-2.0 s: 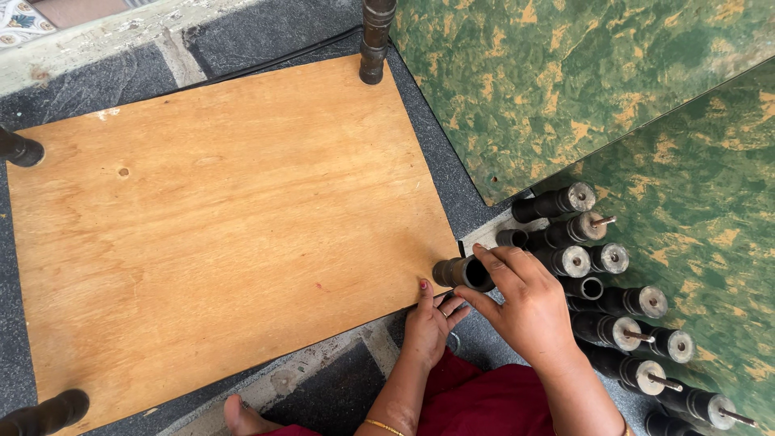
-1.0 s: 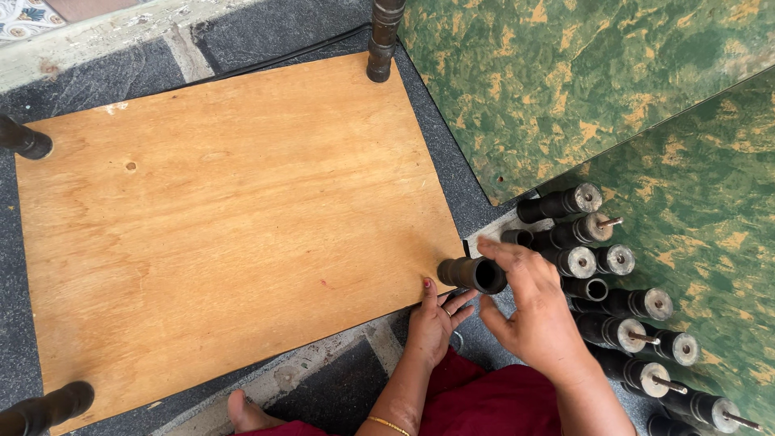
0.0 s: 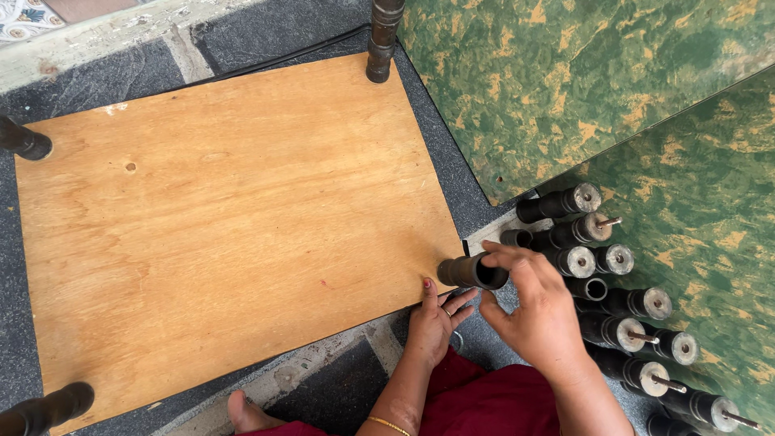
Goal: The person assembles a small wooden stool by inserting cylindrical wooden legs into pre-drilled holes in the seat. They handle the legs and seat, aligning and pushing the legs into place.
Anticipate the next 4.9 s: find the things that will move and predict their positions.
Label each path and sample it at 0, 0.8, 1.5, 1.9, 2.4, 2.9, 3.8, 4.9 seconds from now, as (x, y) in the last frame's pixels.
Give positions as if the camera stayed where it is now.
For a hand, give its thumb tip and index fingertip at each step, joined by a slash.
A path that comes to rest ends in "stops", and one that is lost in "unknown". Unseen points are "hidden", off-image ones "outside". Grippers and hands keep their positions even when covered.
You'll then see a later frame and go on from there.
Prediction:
right hand: (481, 291)/(494, 255) (472, 294)/(492, 251) (475, 298)/(479, 250) (481, 301)/(474, 256) (483, 300)/(474, 267) (479, 297)/(483, 255) (489, 296)/(487, 258) (483, 288)/(508, 246)

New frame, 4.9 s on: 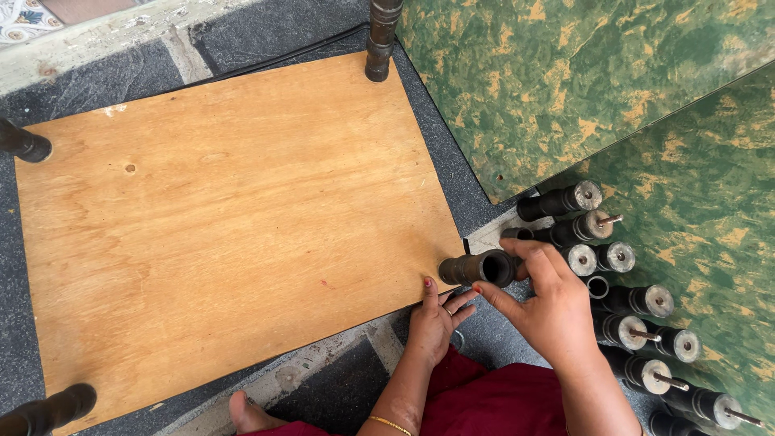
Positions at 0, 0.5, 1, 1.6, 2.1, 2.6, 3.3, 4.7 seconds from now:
black turned stool leg: (476, 269) (477, 271) (471, 270) (479, 269) (477, 276) (481, 316) (463, 314) (515, 210)
right hand: (481, 286)/(506, 245) (482, 287)/(495, 245) (490, 292)/(485, 258) (478, 288)/(498, 244) (482, 296)/(487, 254) (478, 306)/(489, 239) (459, 326)/(471, 291) (517, 222)/(558, 194)

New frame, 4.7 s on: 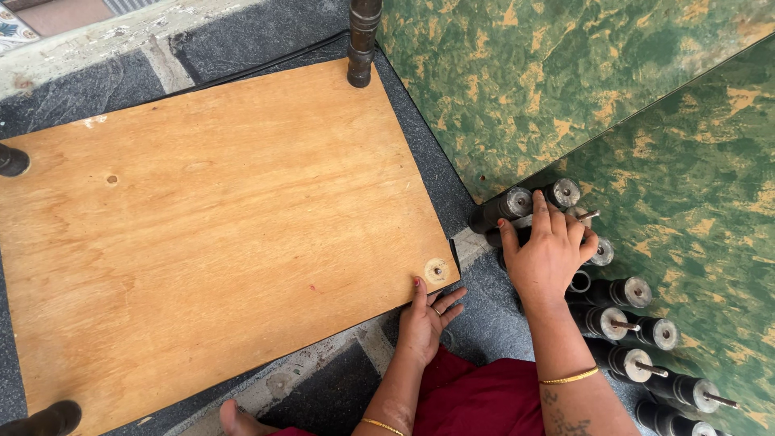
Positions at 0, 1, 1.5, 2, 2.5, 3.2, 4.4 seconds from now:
plywood stool seat: (218, 245) (216, 245) (212, 241) (215, 239) (221, 235) (206, 223) (206, 227)
small bolt with black cap: (437, 270) (439, 271) hidden hidden hidden (439, 272) (482, 270)
left hand: (415, 276)/(435, 274) (410, 277)/(436, 272) (411, 280)/(438, 271) (415, 283)/(442, 269) (412, 282)/(451, 267) (376, 273)/(428, 290) (388, 271)/(421, 286)
right hand: (503, 223)/(542, 194) (438, 272)/(454, 242) (437, 270)/(457, 240) (438, 268)/(453, 241) (473, 246)/(461, 241) (437, 283)/(438, 269) (481, 275)/(490, 265)

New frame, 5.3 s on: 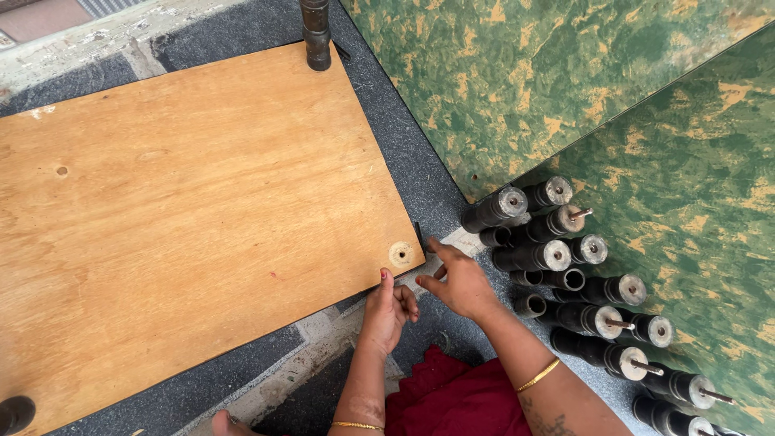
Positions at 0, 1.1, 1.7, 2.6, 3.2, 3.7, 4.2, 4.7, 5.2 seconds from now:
plywood stool seat: (191, 228) (194, 226) (190, 226) (191, 225) (197, 222) (189, 225) (189, 225) (193, 205) (212, 194)
black turned stool leg: (14, 415) (14, 415) (14, 415) (14, 415) (14, 415) (14, 415) (14, 415) outside outside
left hand: (380, 268)/(408, 299) (385, 268)/(409, 294) (383, 267)/(408, 296) (385, 268)/(413, 288) (396, 271)/(422, 277) (367, 277)/(362, 246) outside outside outside
right hand: (420, 283)/(434, 238) (418, 287)/(425, 238) (421, 280)/(429, 243) (412, 272)/(411, 279) (423, 267)/(412, 265) (408, 299)/(409, 285) (404, 290)/(403, 268) (405, 263)/(406, 229) (394, 265)/(390, 238)

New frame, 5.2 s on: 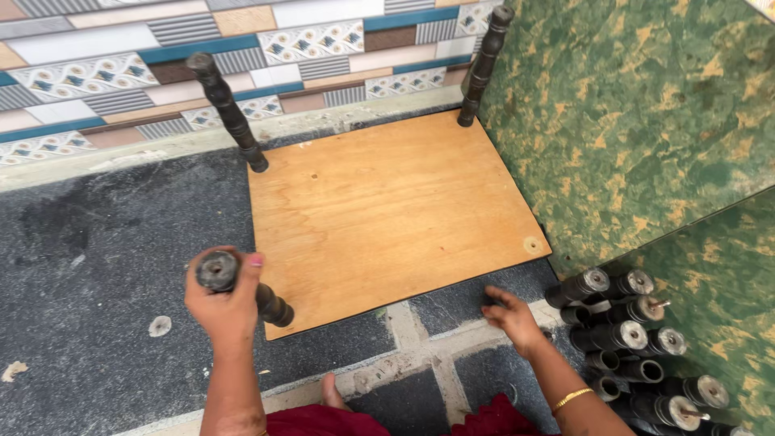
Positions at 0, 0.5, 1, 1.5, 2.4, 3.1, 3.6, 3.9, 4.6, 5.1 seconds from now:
plywood stool seat: (387, 220) (364, 232) (373, 252) (365, 250) (360, 253) (380, 259) (368, 262) (379, 257) (376, 261) (392, 247)
black turned stool leg: (246, 288) (224, 312) (262, 336) (314, 358) (366, 381) (454, 372) (487, 389) (474, 392) (515, 370) (554, 314)
left hand: (253, 257)/(232, 257) (248, 272)/(223, 280) (291, 316)/(258, 314) (343, 350)/(306, 335) (393, 397)/(345, 387) (459, 404)/(423, 386) (558, 428)/(523, 386) (428, 388)/(407, 316) (202, 265)/(170, 272) (269, 276)/(241, 282)
right hand: (489, 310)/(488, 289) (427, 322)/(451, 312) (422, 320)/(429, 321) (430, 311)/(436, 314) (433, 365)/(456, 359) (456, 366)/(480, 349) (470, 383)/(494, 358) (454, 383)/(478, 355) (473, 403)/(501, 349) (522, 351)/(545, 297)

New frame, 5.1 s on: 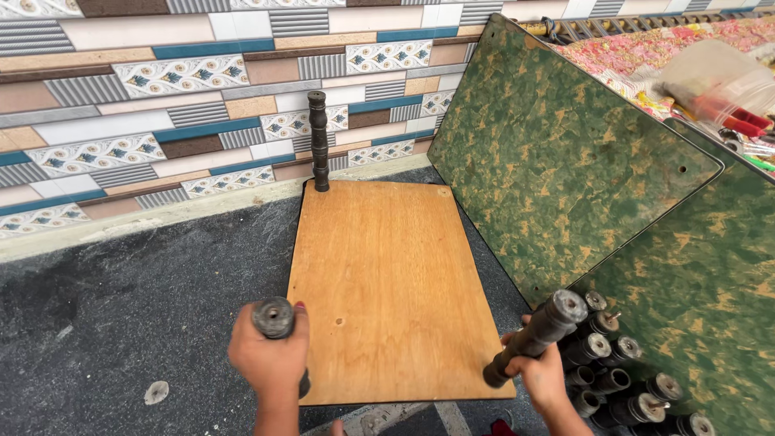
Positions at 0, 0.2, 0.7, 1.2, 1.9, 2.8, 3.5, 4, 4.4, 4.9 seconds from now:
plywood stool seat: (387, 288) (389, 282) (395, 275) (389, 279) (393, 276) (412, 275) (401, 287) (404, 283) stops
black turned stool leg: (535, 337) (531, 332) (523, 339) (525, 337) (524, 340) (514, 336) (526, 340) (527, 331) (525, 328) (523, 325)
left hand: (299, 306)/(277, 312) (304, 306)/(284, 311) (301, 301)/(277, 301) (316, 319)/(298, 335) (441, 332)/(423, 308) (476, 360)/(470, 331) (582, 331)/(593, 294) (578, 296)/(569, 272) (584, 290)/(572, 270) (575, 311)/(573, 308)
right hand: (512, 367)/(525, 318) (508, 362)/(520, 315) (500, 367)/(513, 320) (501, 363)/(514, 317) (500, 364)/(503, 319) (502, 367)/(492, 326) (488, 364)/(490, 341) (486, 352)/(493, 323) (483, 347)/(497, 315) (484, 346)/(486, 331)

